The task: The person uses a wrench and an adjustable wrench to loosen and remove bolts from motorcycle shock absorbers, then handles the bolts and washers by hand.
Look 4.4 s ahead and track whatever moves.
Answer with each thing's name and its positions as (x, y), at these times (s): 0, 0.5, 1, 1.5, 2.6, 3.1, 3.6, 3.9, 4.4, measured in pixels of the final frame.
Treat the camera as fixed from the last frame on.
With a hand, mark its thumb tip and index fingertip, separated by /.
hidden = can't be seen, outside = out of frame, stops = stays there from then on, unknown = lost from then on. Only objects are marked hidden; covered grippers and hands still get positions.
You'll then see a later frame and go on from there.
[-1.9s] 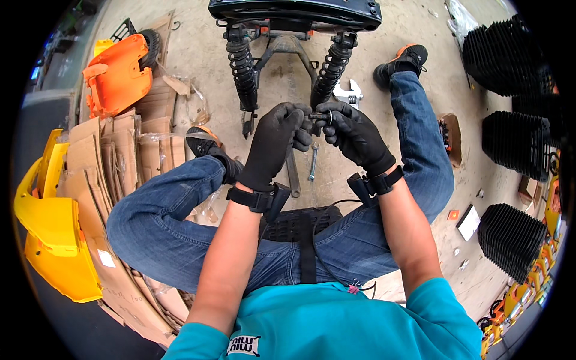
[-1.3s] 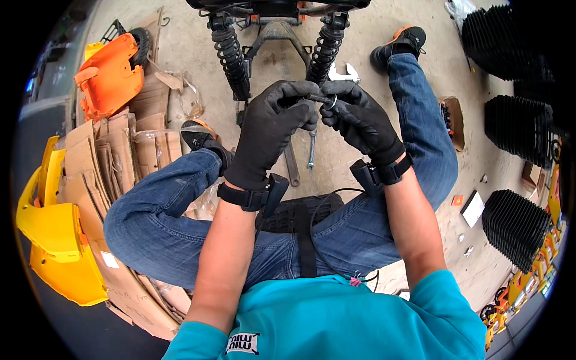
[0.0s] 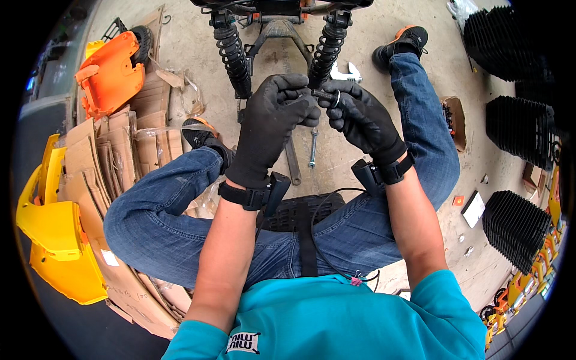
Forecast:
left hand: (307, 98)/(309, 86) (300, 94)/(305, 83) (300, 97)/(306, 88) (301, 95)/(303, 94) (292, 89)/(308, 91) (293, 87)/(310, 88) stops
right hand: (349, 96)/(328, 84) (349, 92)/(329, 83) (349, 93)/(327, 85) (344, 95)/(325, 88) (347, 97)/(321, 90) (350, 93)/(326, 95) (343, 101)/(325, 87) stops

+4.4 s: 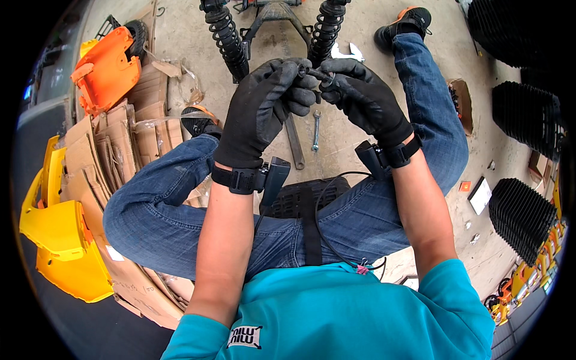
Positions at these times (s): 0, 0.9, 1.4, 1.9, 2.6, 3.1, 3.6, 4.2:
small dark nut: (302, 70) (303, 72) (305, 73) (305, 73) (309, 78) (311, 79) hidden hidden
left hand: (285, 64)/(306, 66) (284, 67)/(306, 67) (286, 67)/(307, 68) (289, 68)/(309, 69) (293, 68)/(313, 72) stops
right hand: (342, 79)/(327, 65) (337, 91)/(323, 72) stops

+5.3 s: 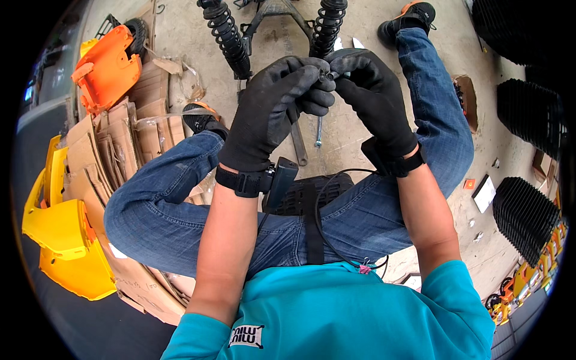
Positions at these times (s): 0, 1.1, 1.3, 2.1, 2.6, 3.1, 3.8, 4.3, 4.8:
black bolt with silver washer: (332, 76) (332, 72) (323, 82) (312, 86) (314, 87) (312, 86) (308, 89) (288, 91) (289, 104)
left hand: (305, 65)/(324, 67) (300, 69)/(316, 69) (292, 72)/(311, 76) (296, 78)/(305, 78) (303, 80)/(309, 80) (300, 80)/(307, 80) (300, 83)/(306, 83) (277, 86)/(282, 91) (279, 98)/(284, 101)
right hand: (339, 82)/(334, 66) (337, 83)/(332, 73) (331, 90)/(325, 82) (315, 92)/(313, 84) (317, 88)/(314, 89) (312, 86)/(310, 88) (309, 91)/(310, 91) (292, 53)/(289, 53) (244, 11)/(240, 13)

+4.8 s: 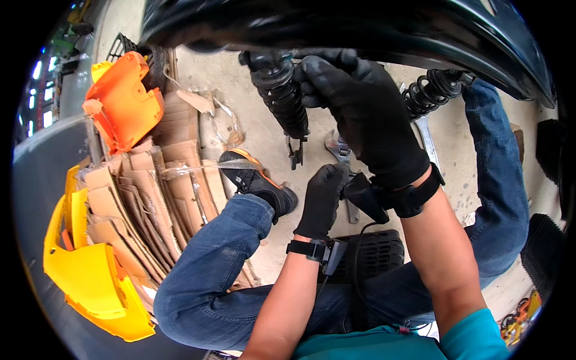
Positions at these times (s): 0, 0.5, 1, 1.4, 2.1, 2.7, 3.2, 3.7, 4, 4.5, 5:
left hand: (341, 167)/(345, 169) (349, 190)/(346, 175) (340, 188)/(367, 169) (354, 181)/(373, 167) (373, 205)/(368, 177) (361, 185)/(360, 176) (369, 185)/(370, 179) (371, 182)/(373, 185) (372, 184)/(373, 184) (369, 182)/(372, 170) (370, 182)/(370, 166)
right hand: (311, 67)/(301, 63) (301, 70)/(296, 65) (309, 91)/(297, 61) (320, 89)/(302, 57) (313, 78)/(296, 53) (313, 64)/(306, 73) (302, 68)/(308, 56) (308, 71)/(314, 56) (306, 67)/(312, 56) (307, 71)/(312, 65) (310, 64)/(311, 67)

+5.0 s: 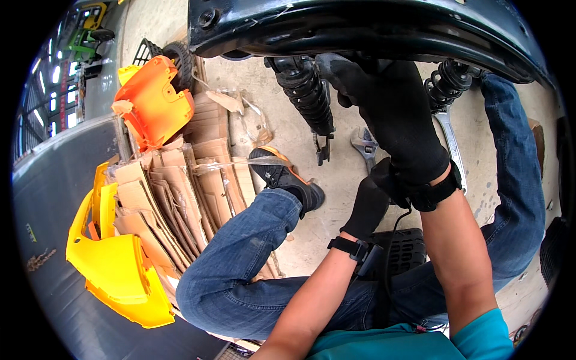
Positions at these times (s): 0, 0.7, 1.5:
black bolt with silver washer: hidden (397, 179) (412, 169)
left hand: (393, 178)/(394, 162) (390, 172)/(393, 172) (370, 159)/(392, 155)
right hand: (329, 64)/(331, 67) (364, 115)/(359, 109) (424, 186)/(418, 160)

